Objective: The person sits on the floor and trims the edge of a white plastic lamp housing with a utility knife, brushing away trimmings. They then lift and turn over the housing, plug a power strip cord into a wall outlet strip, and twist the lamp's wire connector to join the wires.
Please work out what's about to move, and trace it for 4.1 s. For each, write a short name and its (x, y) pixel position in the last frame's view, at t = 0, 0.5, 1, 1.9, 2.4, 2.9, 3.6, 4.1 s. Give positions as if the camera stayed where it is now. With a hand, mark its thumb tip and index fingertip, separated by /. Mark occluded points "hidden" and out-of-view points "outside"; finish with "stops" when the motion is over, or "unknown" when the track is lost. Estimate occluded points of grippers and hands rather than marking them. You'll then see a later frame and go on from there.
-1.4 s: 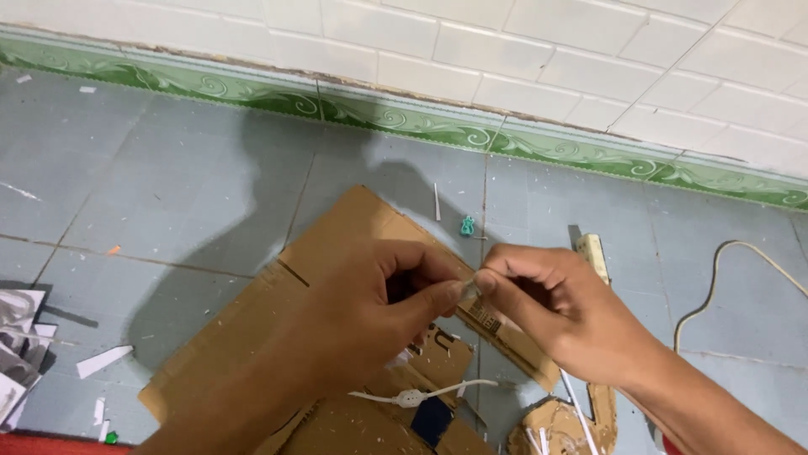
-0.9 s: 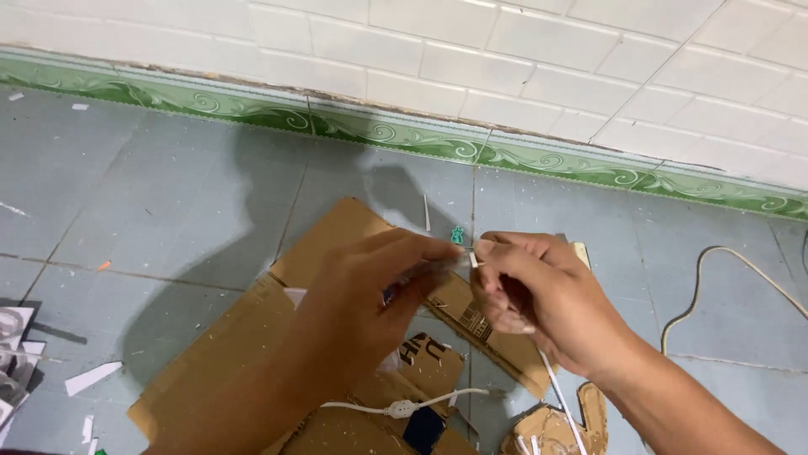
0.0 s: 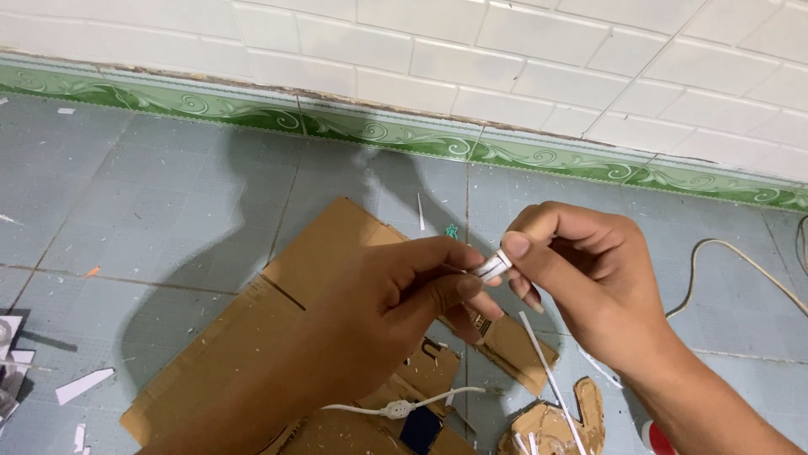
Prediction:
flat white wire strip with connector: (491, 267) (492, 274) (503, 278) (498, 265) (450, 271) (633, 299) (530, 355) (570, 377)
white cord with inline switch: (398, 409) (398, 409) (398, 409) (398, 409) (398, 409) (384, 410) (325, 363) (316, 344)
left hand: (467, 284)/(487, 287) (464, 299)/(483, 289) (478, 307)/(503, 287) (474, 286)/(493, 277) (437, 261)/(446, 264) (462, 413)/(473, 383) (474, 342)/(499, 322) (474, 342)/(496, 325)
right hand: (509, 249)/(512, 274) (509, 258)/(519, 289) (527, 262)/(522, 281) (533, 253)/(513, 251) (522, 237)/(524, 220) (650, 300)/(641, 257) (550, 349)/(533, 344) (542, 356)/(530, 356)

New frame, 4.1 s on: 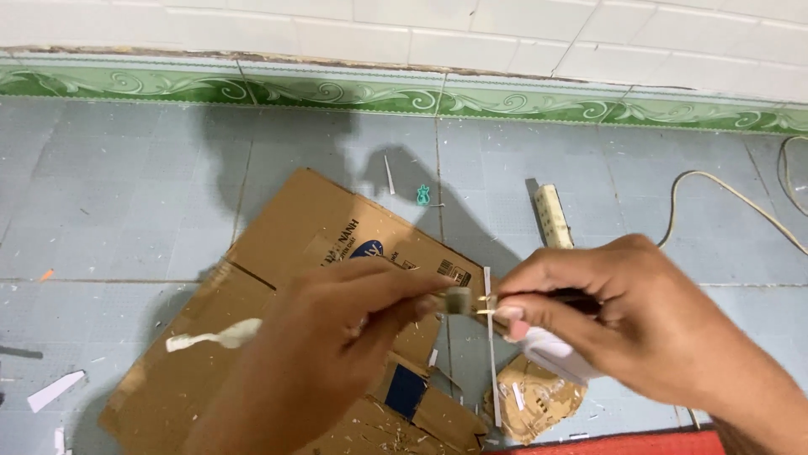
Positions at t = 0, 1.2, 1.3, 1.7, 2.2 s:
flat white wire strip with connector: (537, 335) (507, 341) (506, 340) (491, 343) (500, 325)
white cord with inline switch: (239, 334) (253, 330) stops
left hand: (426, 311)/(451, 289) (457, 322)/(445, 337) (458, 322)/(448, 335) (444, 312)/(449, 317) (445, 315)/(445, 314)
right hand: (506, 316)/(493, 318) (491, 340)/(512, 333) (489, 341)/(512, 333) (502, 329)/(485, 320) (496, 320)/(485, 324)

